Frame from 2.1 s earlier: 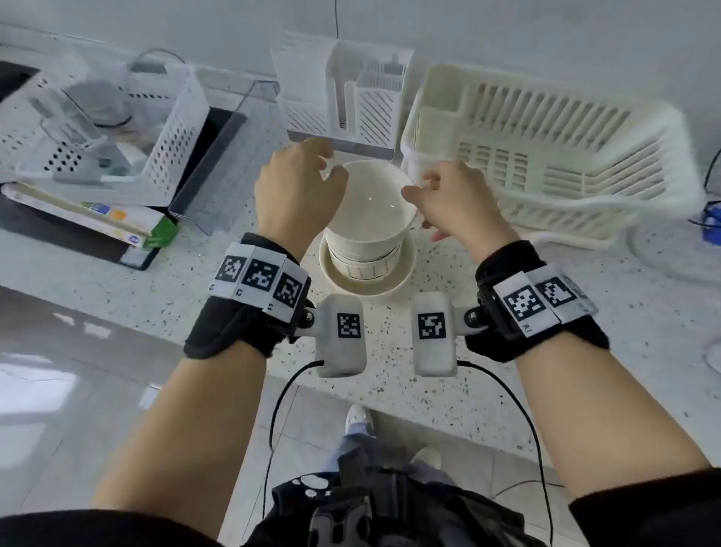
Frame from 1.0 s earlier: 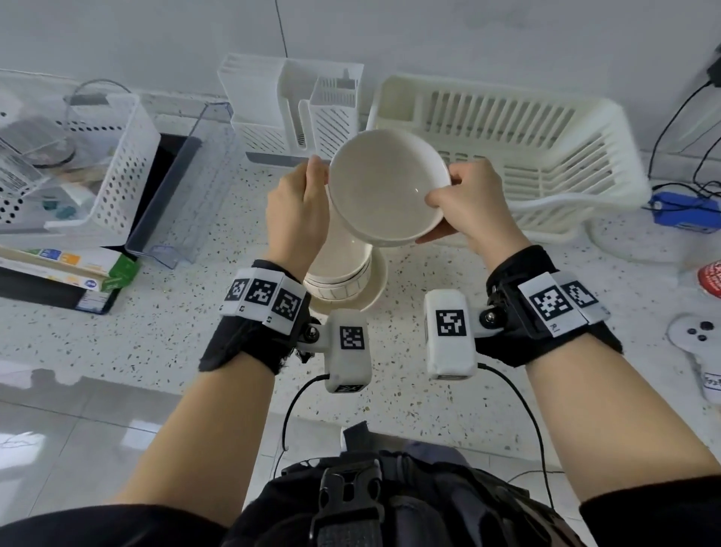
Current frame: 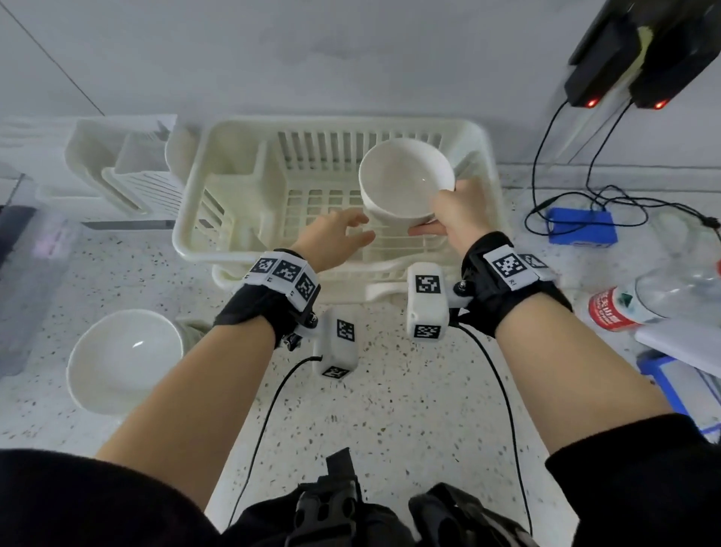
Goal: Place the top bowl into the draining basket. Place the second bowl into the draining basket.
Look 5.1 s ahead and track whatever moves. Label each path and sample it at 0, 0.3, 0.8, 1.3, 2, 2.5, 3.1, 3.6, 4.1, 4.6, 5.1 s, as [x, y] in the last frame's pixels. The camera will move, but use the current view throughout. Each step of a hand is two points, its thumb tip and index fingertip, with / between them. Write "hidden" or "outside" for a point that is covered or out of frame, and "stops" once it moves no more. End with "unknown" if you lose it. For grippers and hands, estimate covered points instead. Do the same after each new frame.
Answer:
small white bowl: [125, 361] [125, 361] [125, 361] [125, 361] [125, 361] [125, 361] [139, 356] [138, 349] [259, 280] [406, 190] [418, 161]
left hand: [374, 232]/[369, 218] [370, 227]/[364, 210] [376, 233]/[370, 201] [377, 232]/[374, 202] [306, 254]/[315, 230] [94, 373]/[105, 334] [71, 396]/[90, 351] [77, 385]/[88, 346] [195, 311]/[206, 269] [348, 243]/[352, 209] [361, 224]/[364, 204]
right hand: [440, 209]/[440, 186] [436, 203]/[443, 181] [414, 205]/[411, 177] [403, 215]/[410, 213] [350, 224]/[344, 230] [179, 360]/[190, 326] [180, 354]/[184, 329] [174, 347]/[171, 334] [305, 297]/[287, 270] [448, 220]/[438, 186] [454, 186]/[444, 162]

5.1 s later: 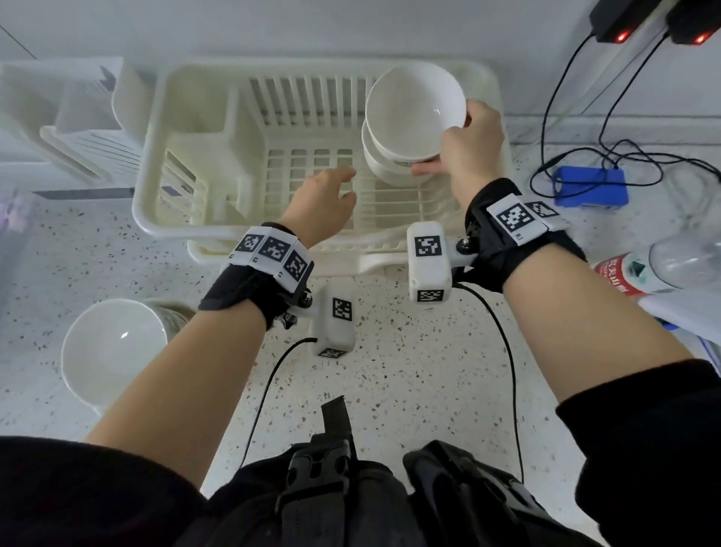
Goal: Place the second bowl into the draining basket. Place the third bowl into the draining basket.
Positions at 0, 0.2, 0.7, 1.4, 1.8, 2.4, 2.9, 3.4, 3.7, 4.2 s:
small white bowl: [415, 113] [410, 124] [406, 131] [406, 135] [405, 143] stops
small white bowl: [114, 352] [114, 352] [114, 352] [114, 352] [114, 352] [114, 352] [119, 350] [120, 348] [133, 333] [339, 227]
left hand: [350, 190]/[353, 166] [356, 190]/[357, 171] [366, 189]/[365, 156] [360, 190]/[364, 156] [327, 216]/[330, 180] [87, 360]/[103, 317] [51, 396]/[76, 350] [35, 396]/[71, 353] [39, 374]/[74, 326] [244, 280]/[271, 239]
right hand: [456, 143]/[444, 114] [448, 146]/[438, 127] [438, 143]/[434, 135] [432, 163]/[441, 129] [391, 171]/[387, 155] [162, 353]/[182, 302] [151, 350]/[152, 332] [168, 336]/[170, 320] [191, 338]/[192, 323] [398, 266]/[377, 248]

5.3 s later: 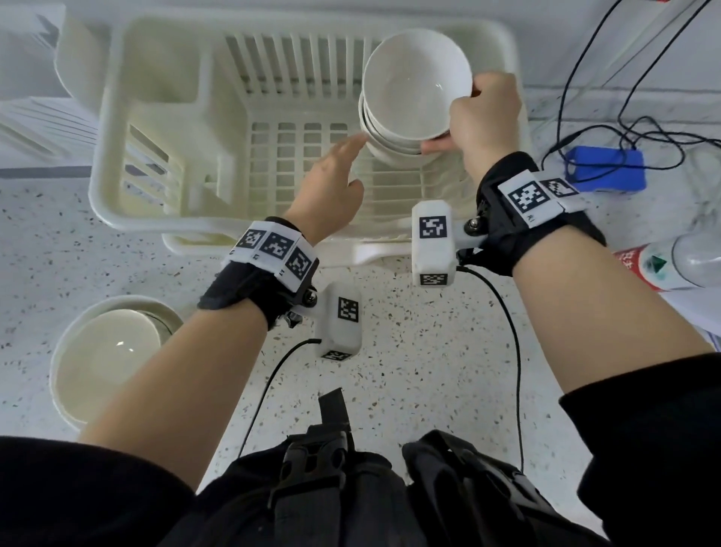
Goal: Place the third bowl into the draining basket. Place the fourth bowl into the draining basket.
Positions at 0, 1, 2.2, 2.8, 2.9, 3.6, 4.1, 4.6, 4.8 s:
small white bowl: [416, 87] [414, 93] [408, 108] stops
cream bowl with line pattern: [108, 363] [108, 363] [108, 363] [126, 353] [133, 349] [139, 337] [339, 228] [454, 79] [440, 58]
left hand: [352, 183]/[364, 137] [355, 185]/[363, 131] [115, 376]/[136, 322] [53, 421]/[56, 378] [59, 417]/[57, 373] [45, 383]/[66, 332] [245, 287]/[266, 239] [363, 186]/[368, 153] [360, 179]/[365, 151]
right hand: [464, 118]/[446, 107] [463, 111]/[450, 95] [196, 329]/[180, 317] [144, 365]/[172, 335] [159, 358]/[179, 327] [180, 358]/[165, 329] [405, 279]/[382, 215] [507, 124]/[488, 82] [489, 100]/[471, 64]

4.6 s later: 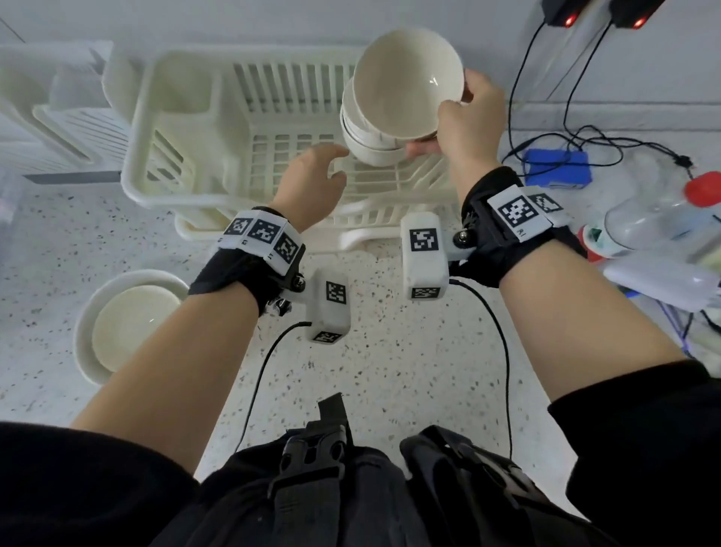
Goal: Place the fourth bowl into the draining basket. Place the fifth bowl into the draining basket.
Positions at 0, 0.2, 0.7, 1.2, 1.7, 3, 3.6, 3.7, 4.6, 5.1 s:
cream bowl with line pattern: [408, 85] [399, 72] [385, 90] [387, 92] [386, 89] [385, 103] stops
cream bowl with line pattern: [135, 327] [135, 327] [135, 327] [135, 327] [135, 327] [135, 327] [148, 322] [138, 317] [361, 130] [392, 63]
left hand: [341, 170]/[345, 146] [340, 168]/[344, 148] [346, 163]/[346, 125] [345, 167]/[345, 125] [333, 172]/[341, 134] [69, 364]/[75, 327] [80, 357]/[80, 321] [60, 346]/[58, 312] [300, 192]/[305, 172] [343, 148]/[340, 123]
right hand: [450, 115]/[434, 86] [438, 102]/[423, 76] [426, 107]/[416, 80] [429, 107]/[417, 86] [414, 98]/[422, 96] [158, 327]/[165, 308] [176, 316]/[173, 304] [174, 313]/[166, 307] [414, 163]/[393, 132] [440, 89]/[424, 62]

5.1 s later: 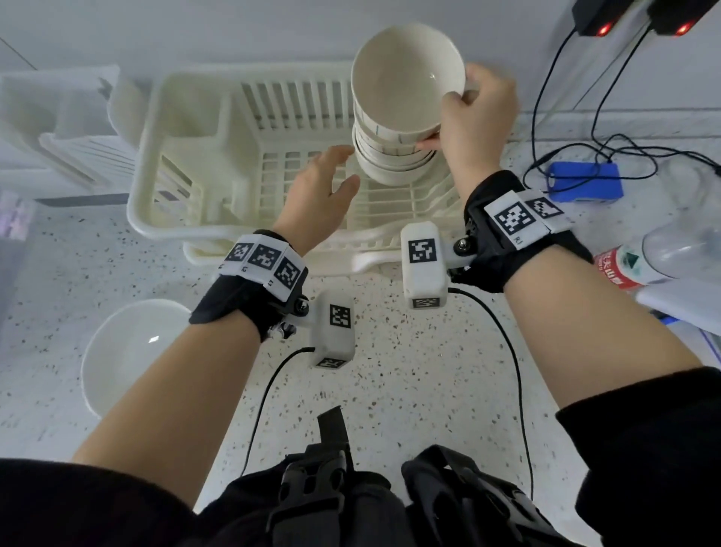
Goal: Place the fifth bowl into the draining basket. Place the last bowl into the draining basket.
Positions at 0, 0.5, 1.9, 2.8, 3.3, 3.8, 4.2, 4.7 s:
cream bowl with line pattern: [408, 82] [398, 87] [403, 98] stops
large white bowl: [141, 359] [141, 359] [141, 359] [141, 359] [151, 367] [172, 296] [254, 168] [288, 161]
left hand: [355, 173]/[352, 146] [367, 161]/[352, 115] [338, 195]/[326, 142] [92, 381]/[87, 338] [84, 395]/[75, 353] [39, 298]/[101, 289] [157, 219]/[170, 198] [193, 184]/[196, 162]
right hand: [460, 108]/[442, 80] [447, 99]/[430, 90] [435, 128]/[438, 111] [188, 367]/[210, 337] [201, 376]/[205, 345] [250, 318]/[239, 284] [314, 225]/[306, 190] [324, 196]/[323, 179]

